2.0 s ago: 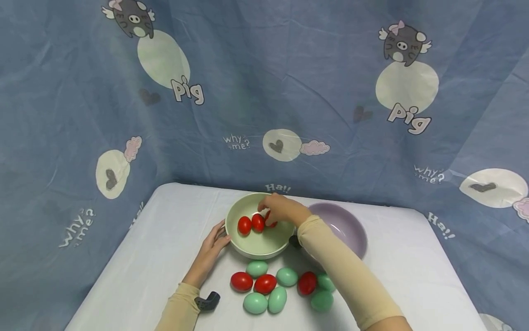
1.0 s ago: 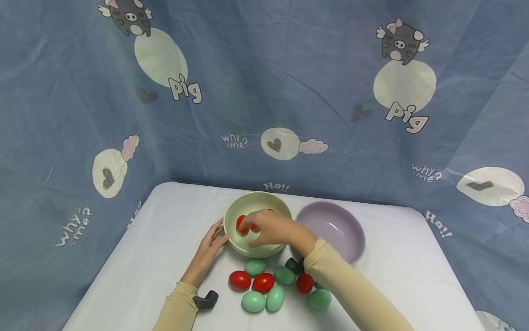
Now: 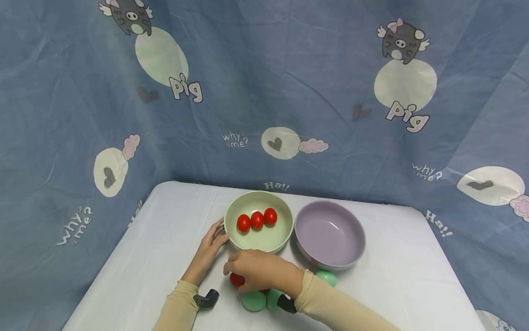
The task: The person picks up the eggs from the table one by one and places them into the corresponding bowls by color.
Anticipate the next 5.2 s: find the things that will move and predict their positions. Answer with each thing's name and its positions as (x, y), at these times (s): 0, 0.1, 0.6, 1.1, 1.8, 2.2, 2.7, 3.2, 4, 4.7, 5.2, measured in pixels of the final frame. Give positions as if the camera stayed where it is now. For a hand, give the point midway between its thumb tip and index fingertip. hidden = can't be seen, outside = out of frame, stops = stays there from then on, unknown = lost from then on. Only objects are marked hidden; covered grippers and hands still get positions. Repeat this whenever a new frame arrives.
red egg: (240, 279) (240, 279) (239, 279) (235, 281) (236, 275) (237, 268) (238, 260) (242, 244) (250, 232) stops
right hand: (226, 281) (228, 282) (230, 282) (227, 284) (224, 278) (225, 272) (225, 262) (229, 248) (240, 236) stops

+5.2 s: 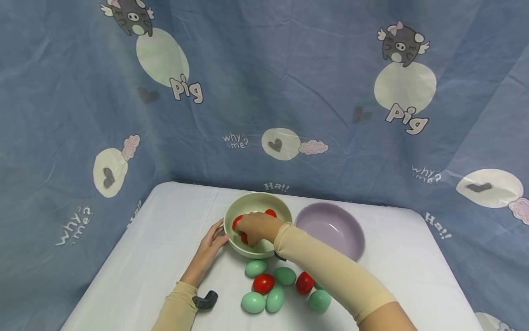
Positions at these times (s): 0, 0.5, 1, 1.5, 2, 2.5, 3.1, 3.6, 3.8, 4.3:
mint green egg: (253, 303) (253, 303) (253, 303) (253, 303) (253, 303) (253, 303) (253, 303) (251, 312) (249, 318) (244, 325)
mint green egg: (275, 299) (275, 299) (275, 299) (275, 299) (275, 299) (275, 299) (275, 299) (288, 310) (293, 315) (316, 326)
right hand: (241, 240) (243, 236) (237, 228) (236, 234) (241, 256) (247, 276) (252, 288) stops

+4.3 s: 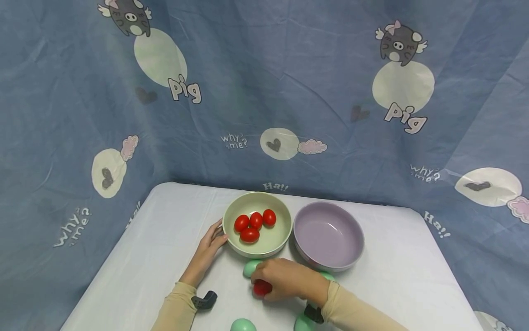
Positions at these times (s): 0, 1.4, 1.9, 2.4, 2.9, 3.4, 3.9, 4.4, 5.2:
red egg: (263, 287) (268, 263) (269, 253) (268, 242) (266, 233) stops
right hand: (252, 290) (255, 267) (257, 255) (256, 243) (255, 234) (254, 231) (253, 228) (252, 229) (249, 229)

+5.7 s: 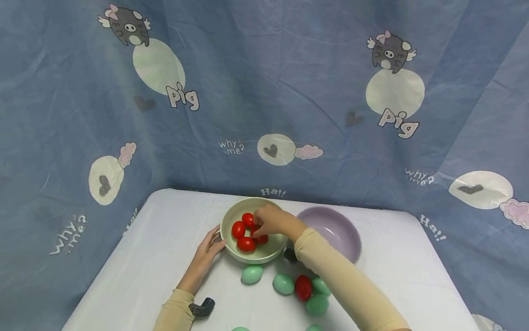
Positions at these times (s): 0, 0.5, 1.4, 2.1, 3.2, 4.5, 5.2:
red egg: (303, 288) (303, 288) (303, 288) (302, 290) (303, 290) (295, 257) (281, 232)
right hand: (249, 231) (256, 235) (280, 273) (291, 291) (291, 290) (280, 260) (267, 234)

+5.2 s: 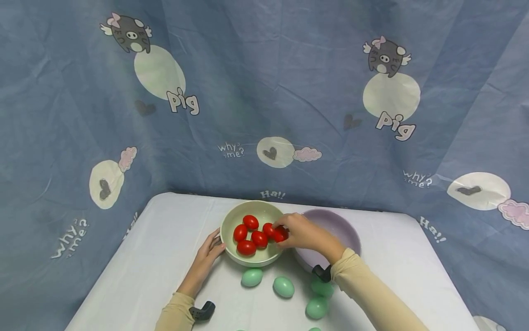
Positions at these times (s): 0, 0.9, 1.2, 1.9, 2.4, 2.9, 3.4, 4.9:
red egg: (280, 234) (266, 219) (263, 217) (261, 222) stops
left hand: (218, 234) (217, 234) (217, 234) (217, 234) (218, 234) (217, 234) (218, 234) (219, 258)
right hand: (267, 237) (252, 221) (251, 220) (248, 225) (247, 227) (247, 227) (251, 221) (337, 239)

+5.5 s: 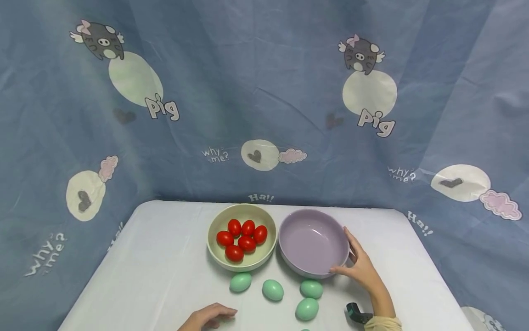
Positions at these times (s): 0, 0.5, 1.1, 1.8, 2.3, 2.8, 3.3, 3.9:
mint green egg: hidden hidden outside (252, 307) (263, 288) (281, 261) (300, 244) (321, 238)

